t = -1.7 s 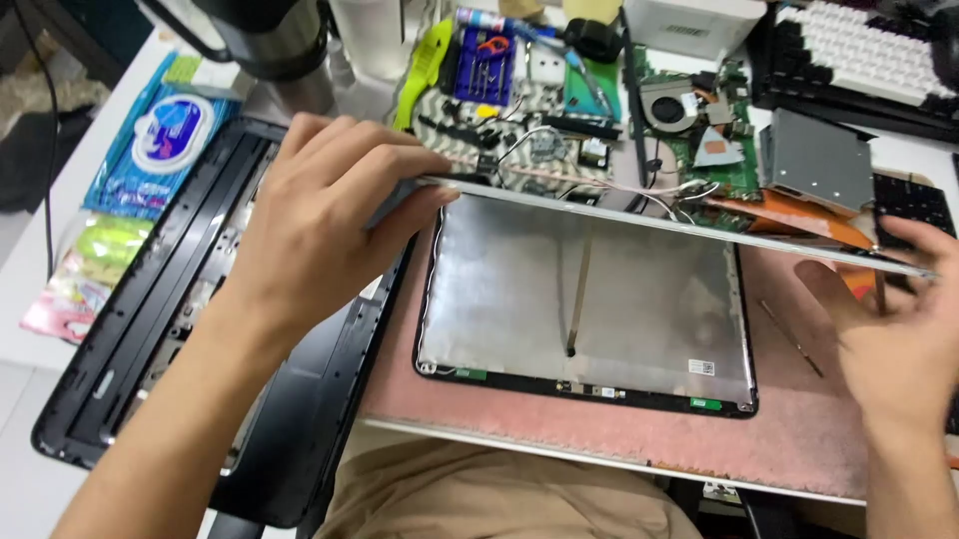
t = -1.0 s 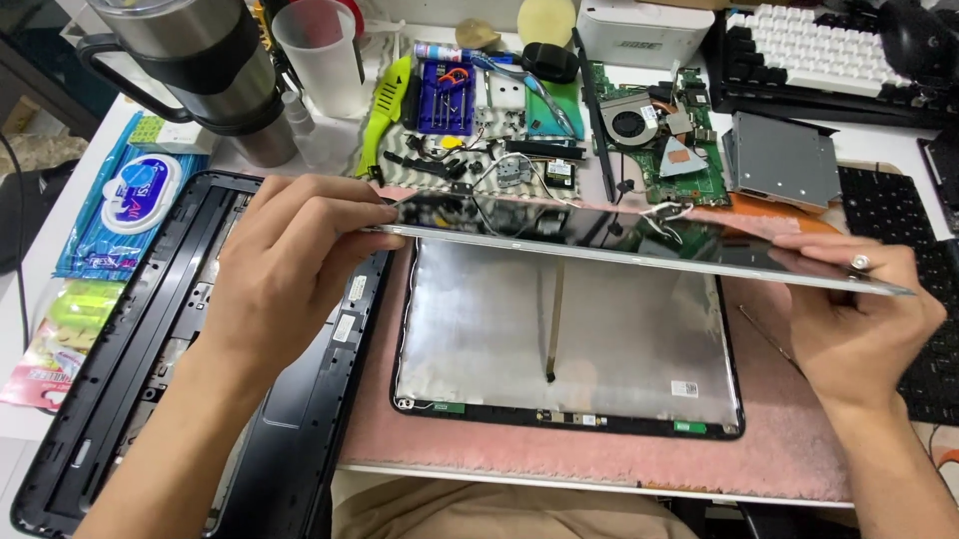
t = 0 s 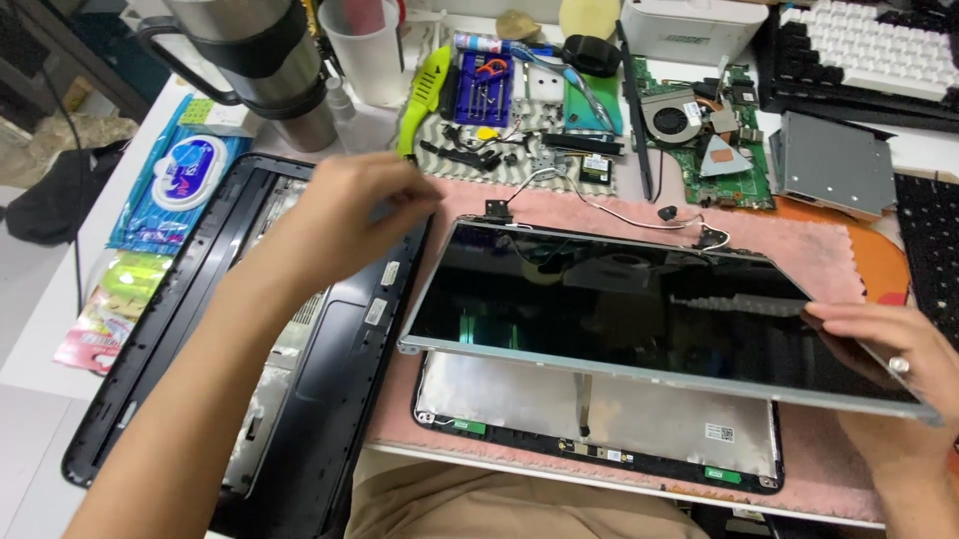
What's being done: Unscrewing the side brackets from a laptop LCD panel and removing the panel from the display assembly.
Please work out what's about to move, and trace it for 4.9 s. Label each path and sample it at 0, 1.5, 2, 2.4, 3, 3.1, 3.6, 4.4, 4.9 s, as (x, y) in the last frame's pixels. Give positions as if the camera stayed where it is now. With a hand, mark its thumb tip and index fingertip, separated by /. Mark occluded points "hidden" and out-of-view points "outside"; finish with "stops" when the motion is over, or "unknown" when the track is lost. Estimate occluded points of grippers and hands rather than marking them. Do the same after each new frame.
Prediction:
laptop LCD panel with side brackets: (637, 311) (621, 334) (615, 341) (618, 347) (621, 356) (620, 359) (618, 359) stops
small silver precision screwdriver: (898, 367) (865, 412) (856, 424) (858, 429) (836, 465) (835, 471) (833, 472) (829, 474) (825, 478)
thin white and black antenna wires: (577, 186) (580, 199) (606, 209) (625, 222) (604, 212) (603, 212) (589, 203) (589, 200) (580, 197)
left hand: (425, 209)/(437, 202) (499, 191)/(479, 197) (529, 203)/(535, 202) (534, 208)/(539, 208) (522, 197)/(519, 199) (520, 199)/(523, 199) (505, 180)/(500, 186) (520, 221)/(516, 213) (509, 209)/(502, 206)
right hand: (833, 327)/(828, 331) (808, 363)/(804, 358) (829, 393)/(811, 364) (806, 386)/(813, 368) (824, 399)/(799, 394) (821, 396)/(797, 397) (817, 395)/(799, 399) (808, 391)/(793, 399) (810, 394)/(789, 402)

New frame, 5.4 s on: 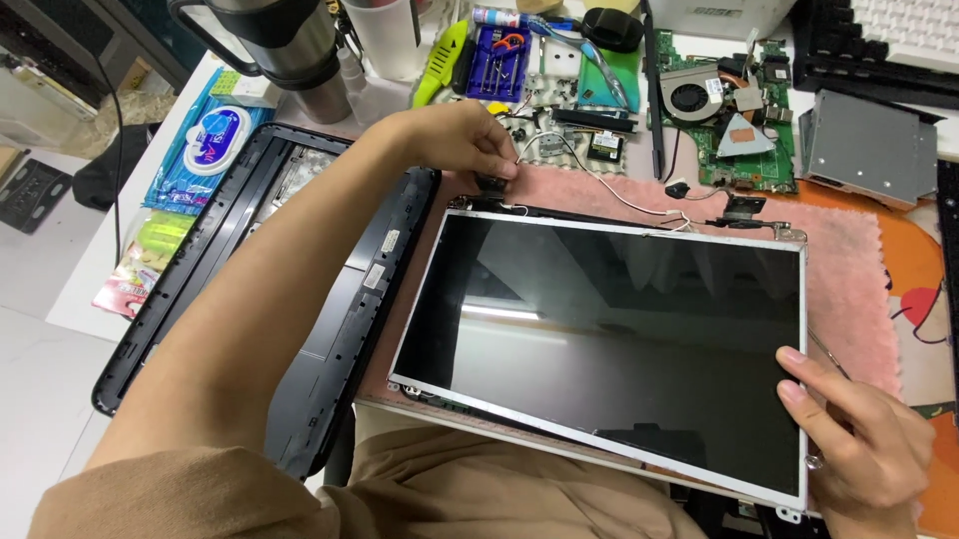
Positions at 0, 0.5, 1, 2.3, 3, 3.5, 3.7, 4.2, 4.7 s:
thin white and black antenna wires: (587, 171) (595, 176) (582, 162) (545, 136) stops
left hand: (511, 177)/(513, 179) (503, 184)/(516, 178) (501, 173)/(508, 166) (716, 229)/(721, 225) (727, 220)/(731, 200) (764, 196)/(750, 197) (770, 193)/(752, 193) (771, 188)/(749, 186) (764, 183)/(748, 185)
right hand: (805, 381)/(784, 384) (812, 381)/(787, 388) (810, 397)/(784, 385) (811, 397)/(795, 391) (803, 392)/(794, 392) (792, 392)/(787, 396) (795, 392)/(787, 397) (791, 394)/(781, 399) (785, 393)/(779, 398)

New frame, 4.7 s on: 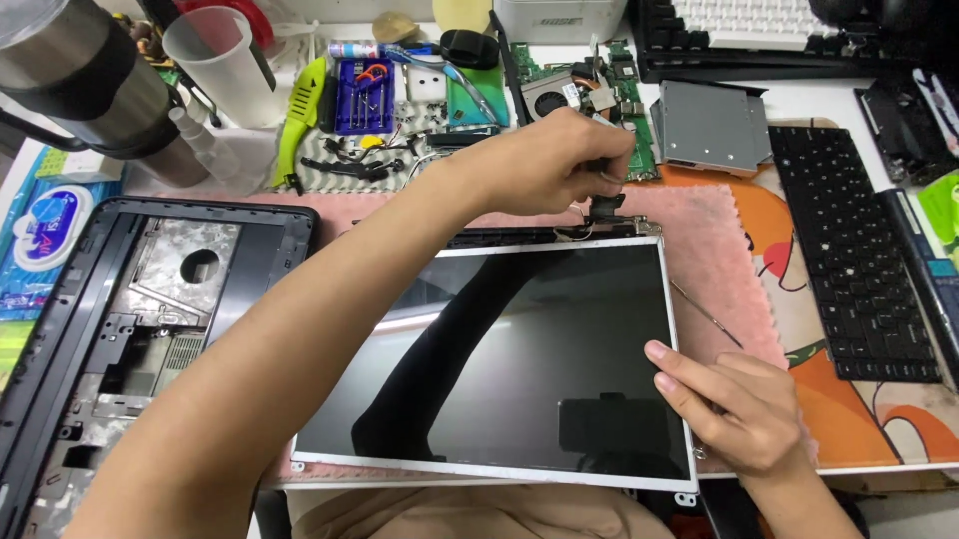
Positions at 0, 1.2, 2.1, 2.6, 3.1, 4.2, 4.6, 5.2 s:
left hand: (613, 180)/(597, 185) (592, 171)/(593, 173) (575, 190)/(575, 198) (575, 184)/(579, 166) (566, 198)/(566, 186) (576, 229)/(567, 224) (572, 202)/(573, 196) (239, 285)/(298, 271)

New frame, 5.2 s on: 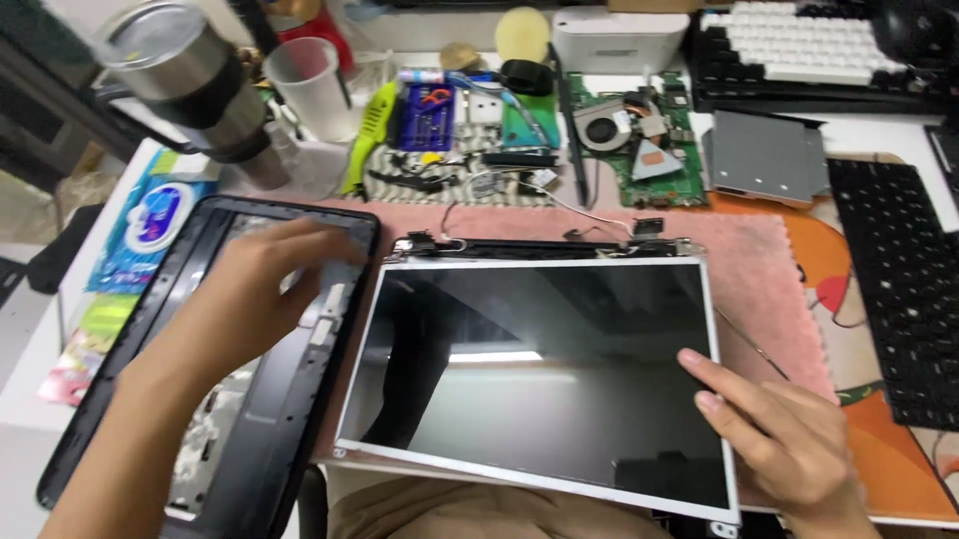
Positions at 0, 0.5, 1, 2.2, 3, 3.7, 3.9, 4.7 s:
laptop LCD panel with side brackets: (539, 371) (547, 323) (558, 207) (578, 155) (554, 177) (559, 173) (565, 169) (580, 173)
small silver precision screwdriver: hidden hidden (823, 275) (816, 250) (771, 271) (770, 270) (773, 272) (787, 274)
flat tan display ribbon cable: hidden (492, 437) (492, 437) (530, 254) (515, 267) (521, 261) (513, 261) (510, 253)
left hand: (313, 272)/(364, 264) (187, 358)/(211, 324) (524, 399)/(529, 413) (500, 253)/(483, 243) (589, 263)/(592, 256) (590, 283)/(598, 260) (532, 266)/(532, 276) (487, 244)/(479, 243)
right hand: (712, 395)/(707, 390) (754, 310)/(756, 288) (746, 211)/(777, 205) (749, 189)/(790, 178) (721, 211)/(749, 243) (727, 210)/(742, 237) (732, 208)/(746, 224) (740, 212)/(751, 219)

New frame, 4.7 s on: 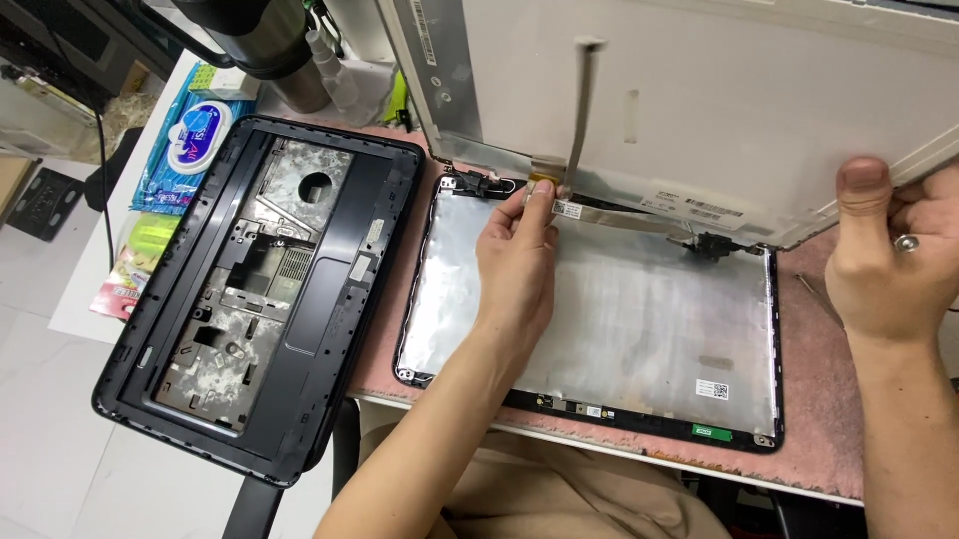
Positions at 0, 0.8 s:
flat tan display ribbon cable: (569, 198) (557, 259)
left hand: (545, 186)/(534, 184) (541, 241)/(540, 232)
right hand: (860, 164)/(868, 175) (861, 159)/(875, 194)

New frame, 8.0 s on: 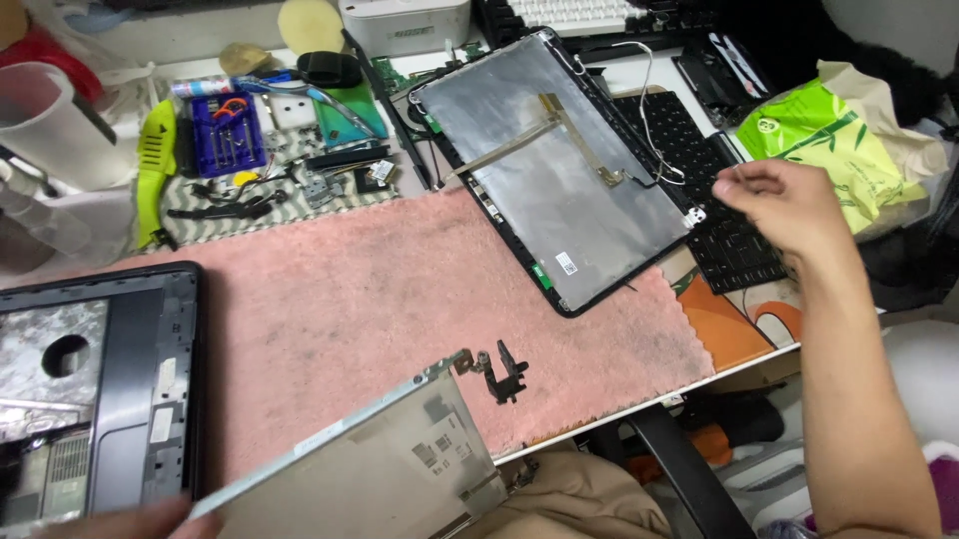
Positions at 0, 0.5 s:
right hand: (716, 192)/(721, 178) (606, 167)/(620, 140)

